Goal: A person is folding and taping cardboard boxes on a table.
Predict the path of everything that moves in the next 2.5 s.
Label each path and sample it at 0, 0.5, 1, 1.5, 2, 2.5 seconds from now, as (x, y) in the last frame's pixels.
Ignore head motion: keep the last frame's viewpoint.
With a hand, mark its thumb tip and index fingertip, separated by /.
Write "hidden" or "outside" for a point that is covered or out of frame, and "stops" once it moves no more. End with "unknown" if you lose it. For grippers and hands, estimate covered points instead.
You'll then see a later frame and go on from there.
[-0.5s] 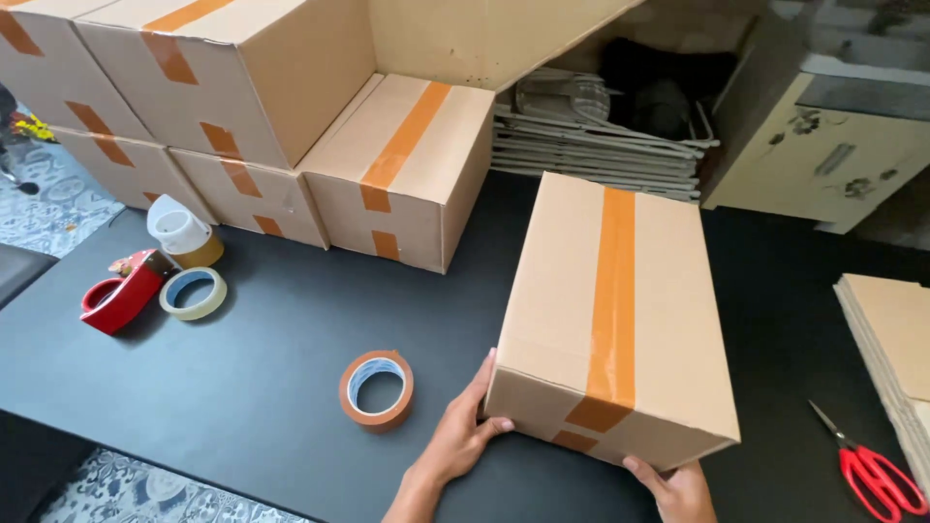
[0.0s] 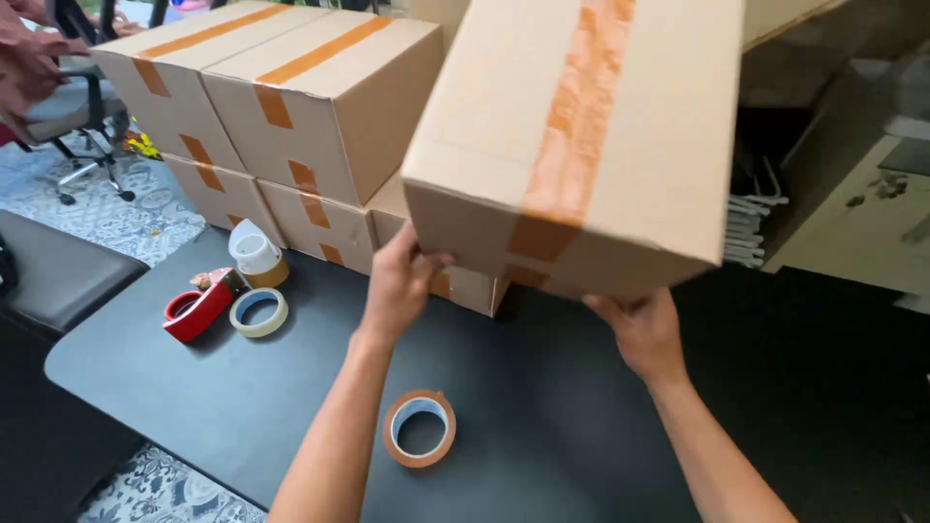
cardboard box with orange tape: (574, 145) (462, 117) (452, 126) (454, 136) (456, 135) (451, 123)
left hand: (456, 259)/(447, 229) (381, 183)/(376, 155) (373, 190)/(370, 170) (375, 185)/(311, 148) (378, 191)/(343, 163) (438, 282)/(395, 261)
right hand: (595, 297)/(613, 262) (486, 221)/(541, 160) (473, 221)/(528, 166) (475, 222)/(524, 172) (481, 224)/(523, 179) (582, 304)/(620, 266)

